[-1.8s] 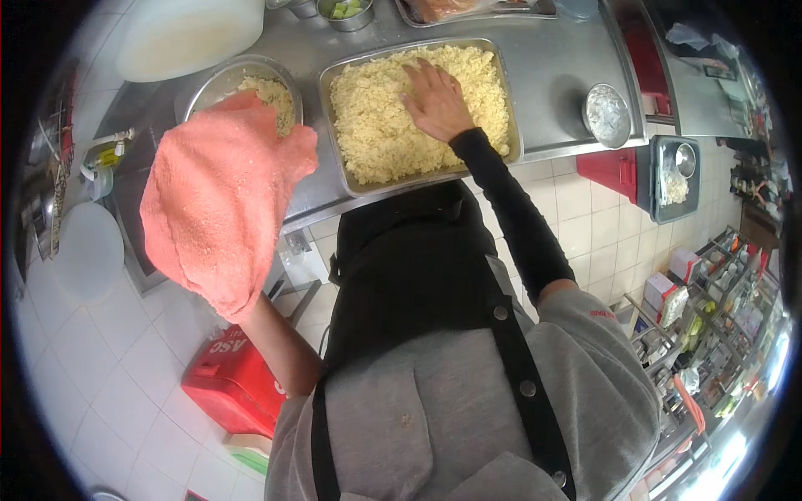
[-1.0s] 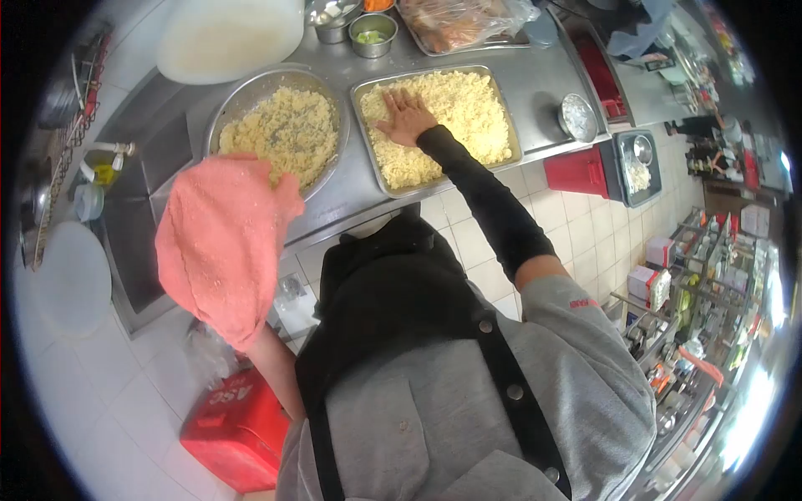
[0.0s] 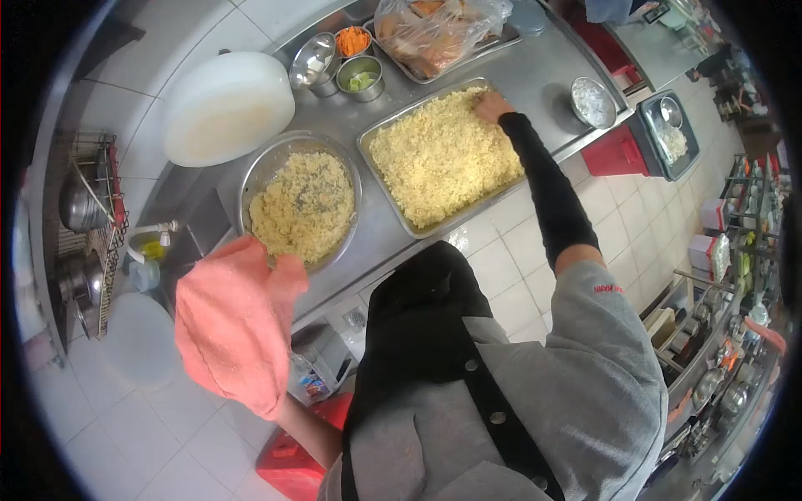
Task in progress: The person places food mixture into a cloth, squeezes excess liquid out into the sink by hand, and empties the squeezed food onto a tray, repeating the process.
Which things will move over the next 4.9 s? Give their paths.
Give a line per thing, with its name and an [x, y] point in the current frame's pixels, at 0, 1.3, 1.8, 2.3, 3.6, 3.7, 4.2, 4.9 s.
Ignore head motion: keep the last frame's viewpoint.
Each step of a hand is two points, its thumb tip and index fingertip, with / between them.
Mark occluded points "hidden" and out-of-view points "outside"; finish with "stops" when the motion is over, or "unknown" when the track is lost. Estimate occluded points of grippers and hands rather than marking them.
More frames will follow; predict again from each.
portion of yellow food mixture: hidden hidden hidden hidden [293, 190] [283, 182] [246, 219] [193, 243]
right hand: [474, 95]/[481, 99] [264, 242]/[245, 213] [307, 236]/[299, 189] [289, 245]/[270, 218] [273, 197]/[289, 169] [263, 188]/[277, 156] [251, 222]/[247, 210] [280, 237]/[269, 209]

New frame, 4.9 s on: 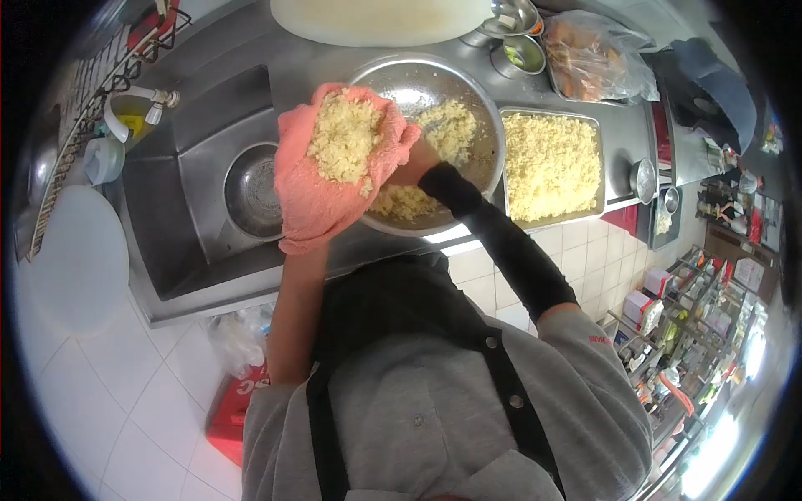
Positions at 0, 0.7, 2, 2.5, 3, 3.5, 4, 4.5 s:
pink cloth: [326, 182] [335, 187] [363, 194] [368, 201] [399, 200] [413, 187] [384, 187] [409, 156]
portion of yellow food mixture: [345, 138] [368, 152] [388, 145] [389, 149] [411, 166] [393, 176] [372, 207] hidden
left hand: [320, 104]/[358, 102] [402, 157]/[399, 118] [362, 106]/[422, 113] [378, 124]/[406, 109] [377, 197]/[381, 178] [397, 238]/[387, 203] [369, 227]/[374, 193] [415, 166]/[404, 142]
right hand: [375, 170]/[373, 128] [428, 154]/[431, 133] [426, 179]/[426, 169] [390, 202]/[399, 157] [409, 202]/[429, 165] [398, 208]/[417, 176] [381, 234]/[386, 204] [396, 202]/[417, 162]

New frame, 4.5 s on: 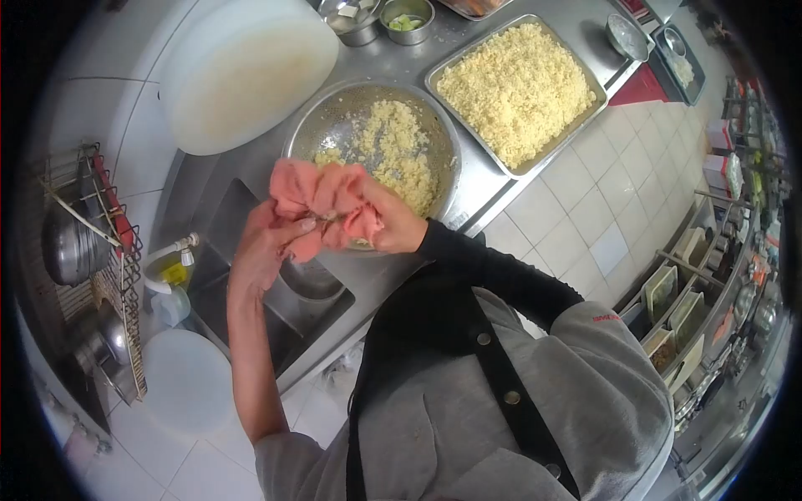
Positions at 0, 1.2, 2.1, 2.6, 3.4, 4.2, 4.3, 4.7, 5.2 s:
pink cloth: [323, 200] [273, 240] [262, 376] [236, 354] [237, 302] [240, 300] [243, 295] [241, 297] [209, 339]
left hand: [315, 212]/[310, 194] [298, 227]/[278, 189] [263, 352]/[243, 341] [231, 349]/[224, 341] [233, 295]/[232, 296] [244, 289]/[238, 287] [243, 291]/[237, 288] [241, 292]/[232, 291] [212, 332]/[209, 328]
right hand: [350, 234]/[336, 198] [267, 252]/[247, 254] [256, 401]/[237, 407] [273, 364]/[244, 347] [267, 319]/[255, 295] [266, 328]/[263, 306] [274, 317]/[269, 297] [269, 309]/[264, 289] [234, 357]/[231, 348]

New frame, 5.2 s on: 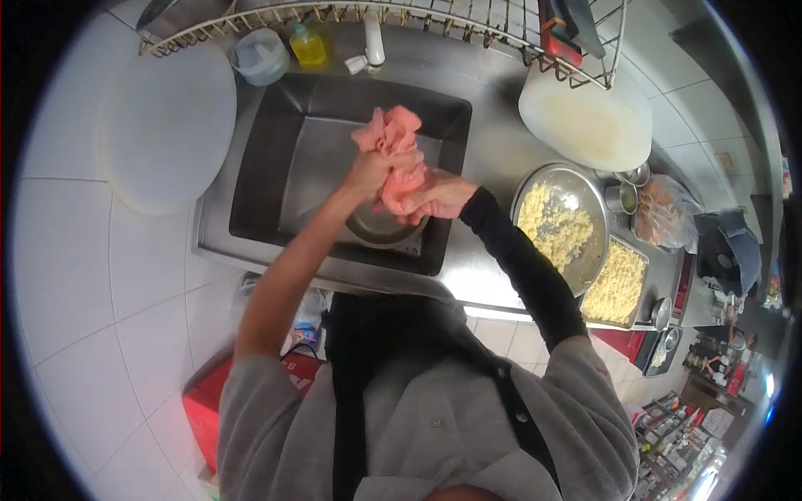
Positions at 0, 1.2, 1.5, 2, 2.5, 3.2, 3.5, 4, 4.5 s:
pink cloth: [393, 150] [398, 144] [400, 144] [400, 145] [379, 167] [404, 150] [408, 157] [414, 159] [388, 152]
left hand: [416, 156]/[410, 147] [418, 142]/[413, 134] [420, 141]/[410, 140] [416, 142]/[409, 143] [393, 162]/[381, 132] [412, 165]/[412, 152] [413, 166]/[418, 154] [429, 166]/[430, 163] [406, 154]/[404, 147]
right hand: [400, 201]/[388, 186] [384, 193]/[386, 192] [387, 194]/[389, 188] [385, 199]/[392, 188] [413, 188]/[395, 190] [386, 201]/[393, 202] [380, 202]/[387, 205] [379, 201]/[384, 206] [383, 189]/[403, 181]

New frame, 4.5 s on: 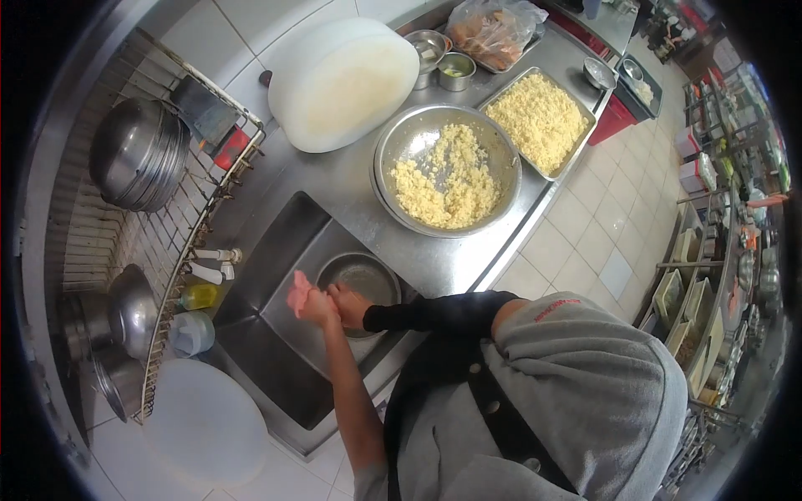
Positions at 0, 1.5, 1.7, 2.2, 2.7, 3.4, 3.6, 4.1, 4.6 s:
pink cloth: [301, 294] [295, 306] [297, 304] [305, 290] [309, 282] [285, 318] [286, 324] [274, 317] [270, 324]
left hand: [310, 280]/[305, 277] [311, 299]/[311, 312] [316, 298]/[316, 311] [320, 290]/[316, 286] [318, 282]/[312, 278] [285, 304]/[277, 303] [287, 311]/[281, 306] [274, 311]/[287, 334] [288, 319]/[284, 339]
right hand: [327, 315]/[330, 294] [323, 324]/[317, 333] [323, 339]/[326, 339] [321, 334]/[333, 331] [329, 323]/[337, 316] [332, 311]/[333, 311] [329, 311]/[333, 307] [310, 320]/[287, 374] [302, 371]/[302, 359]

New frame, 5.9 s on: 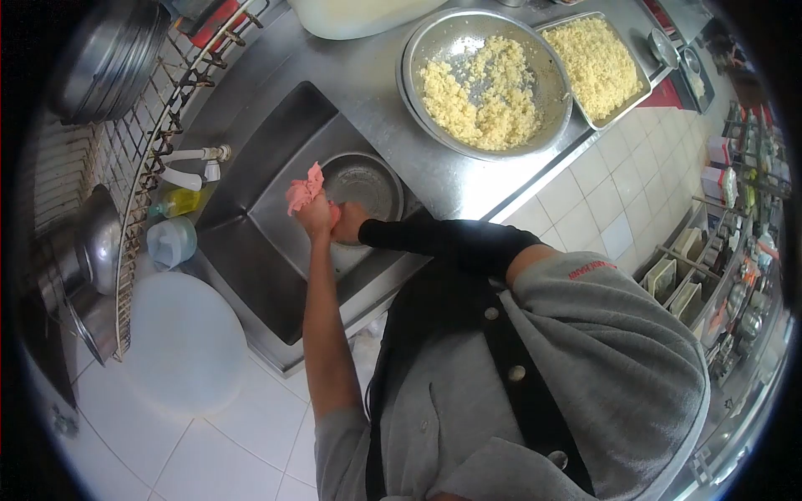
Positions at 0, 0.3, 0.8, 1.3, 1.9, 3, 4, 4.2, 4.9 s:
pink cloth: [308, 193] [302, 204] [290, 221] [272, 220] [281, 214] [312, 193] [278, 252] [285, 259] [308, 206]
left hand: [316, 182]/[313, 182] [311, 186]/[301, 180] [249, 235]/[280, 180] [284, 197]/[282, 207] [313, 207]/[314, 218] [332, 187]/[335, 192] [277, 231]/[272, 232] [290, 239]/[283, 242] [326, 199]/[330, 207]
right hand: [328, 235]/[336, 223] [325, 224]/[334, 201] [311, 244]/[301, 249] [302, 233]/[296, 255] [315, 268]/[320, 258] [331, 235]/[342, 232] [342, 216]/[336, 200] [326, 246]/[321, 222] [329, 250]/[339, 245]

